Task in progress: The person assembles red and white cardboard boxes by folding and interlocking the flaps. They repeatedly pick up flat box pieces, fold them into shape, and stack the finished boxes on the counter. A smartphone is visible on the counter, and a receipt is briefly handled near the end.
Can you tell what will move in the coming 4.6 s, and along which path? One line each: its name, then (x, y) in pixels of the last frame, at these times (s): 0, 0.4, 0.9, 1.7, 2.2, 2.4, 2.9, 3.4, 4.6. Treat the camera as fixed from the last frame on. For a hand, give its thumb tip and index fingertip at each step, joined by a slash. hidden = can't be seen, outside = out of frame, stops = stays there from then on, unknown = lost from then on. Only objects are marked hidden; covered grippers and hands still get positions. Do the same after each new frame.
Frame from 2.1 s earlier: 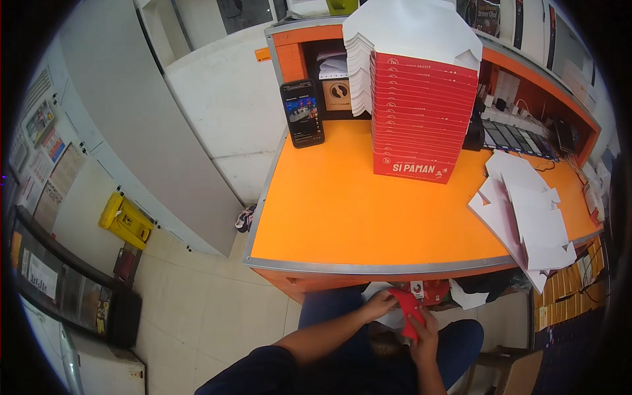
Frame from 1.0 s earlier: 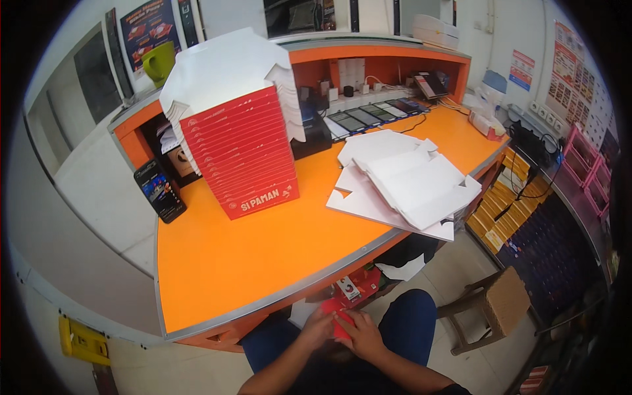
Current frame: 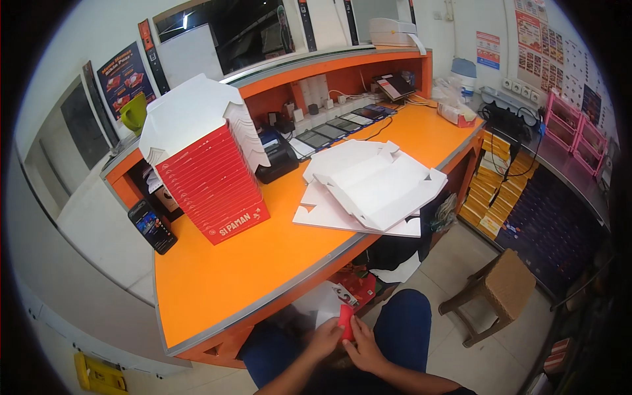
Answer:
red and white cardboard box: (340, 316) (346, 335) (340, 339) (339, 346) (336, 343) (338, 333) (342, 338) (339, 341) (361, 306)
left hand: (343, 326)/(348, 321) (338, 340)/(343, 333) (336, 340)/(337, 324) (335, 344)/(337, 327) (332, 339)/(332, 325) (328, 332)/(326, 320) (339, 336)/(343, 326) (336, 337)/(340, 333) (344, 326)/(338, 311)
right hand: (346, 340)/(355, 316) (356, 326)/(355, 319) (344, 338)/(344, 330) (342, 344)/(338, 337) (335, 352)/(332, 330) (331, 355)/(336, 322) (344, 342)/(344, 319) (343, 344)/(340, 327) (370, 323)/(388, 291)

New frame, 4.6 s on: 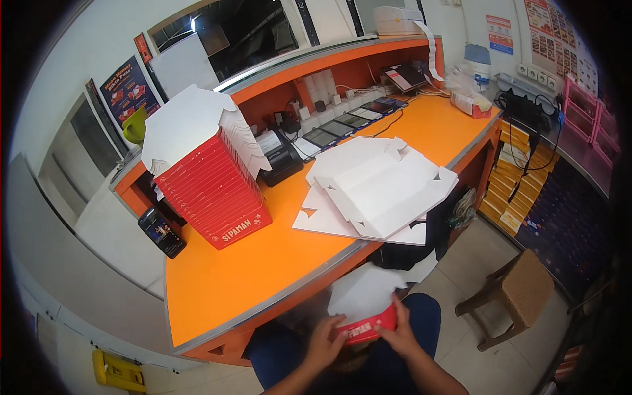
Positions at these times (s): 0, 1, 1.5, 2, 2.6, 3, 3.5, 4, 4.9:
red and white cardboard box: (365, 311) (428, 313) (464, 307) (440, 256) (175, 124) (182, 132) (184, 134) stops
left hand: (346, 332)/(341, 316) (379, 340)/(377, 312) (432, 344)/(429, 291) (414, 325)/(396, 238) (134, 166)/(145, 154) (149, 170)/(163, 168) (162, 175)/(160, 181) (166, 176)/(161, 186) (166, 176)/(158, 175)
right hand: (374, 329)/(395, 296) (452, 344)/(460, 316) (495, 320)/(486, 298) (478, 301)/(457, 281) (218, 117)/(226, 113) (217, 126)/(228, 128) (223, 135)/(230, 129) (224, 139)/(234, 132) (222, 140)/(215, 120)

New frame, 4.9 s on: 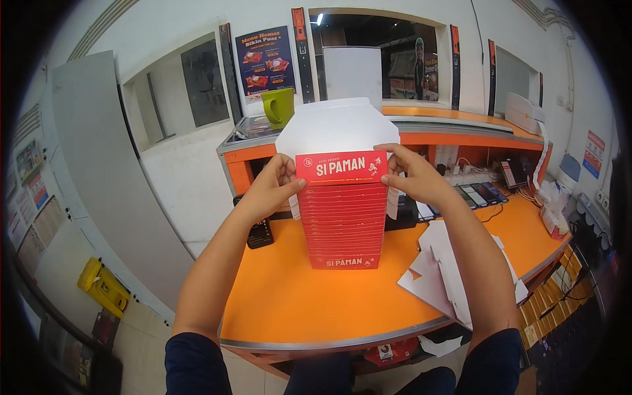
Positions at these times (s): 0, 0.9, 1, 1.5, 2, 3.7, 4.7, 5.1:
red and white cardboard box: (341, 151) (340, 160) (338, 164) (339, 165) (335, 163) (335, 163) (328, 159) (311, 159)
stack of red and white boxes: (343, 216) (343, 216) (343, 216) (343, 216) (343, 216) (343, 216) (339, 207) (324, 210)
left hand: (306, 180)/(295, 172) (301, 192)/(305, 172) (302, 193)/(303, 175) (299, 192)/(298, 179) (236, 210)/(221, 204) (221, 221)/(235, 222) (310, 201)/(311, 190) (297, 201)/(303, 188)
right hand: (382, 179)/(381, 154) (380, 190)/(376, 170) (378, 192)/(376, 176) (379, 193)/(381, 179) (423, 198)/(423, 189) (406, 172)/(408, 156) (416, 169)/(414, 156) (417, 164)/(417, 153)

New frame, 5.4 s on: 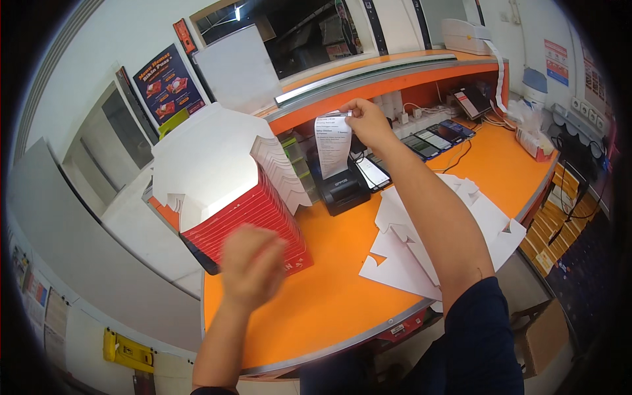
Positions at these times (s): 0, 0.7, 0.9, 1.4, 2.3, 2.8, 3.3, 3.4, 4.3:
left hand: (276, 253)/(280, 236) (351, 208)/(333, 188) (353, 212)/(335, 190) stops

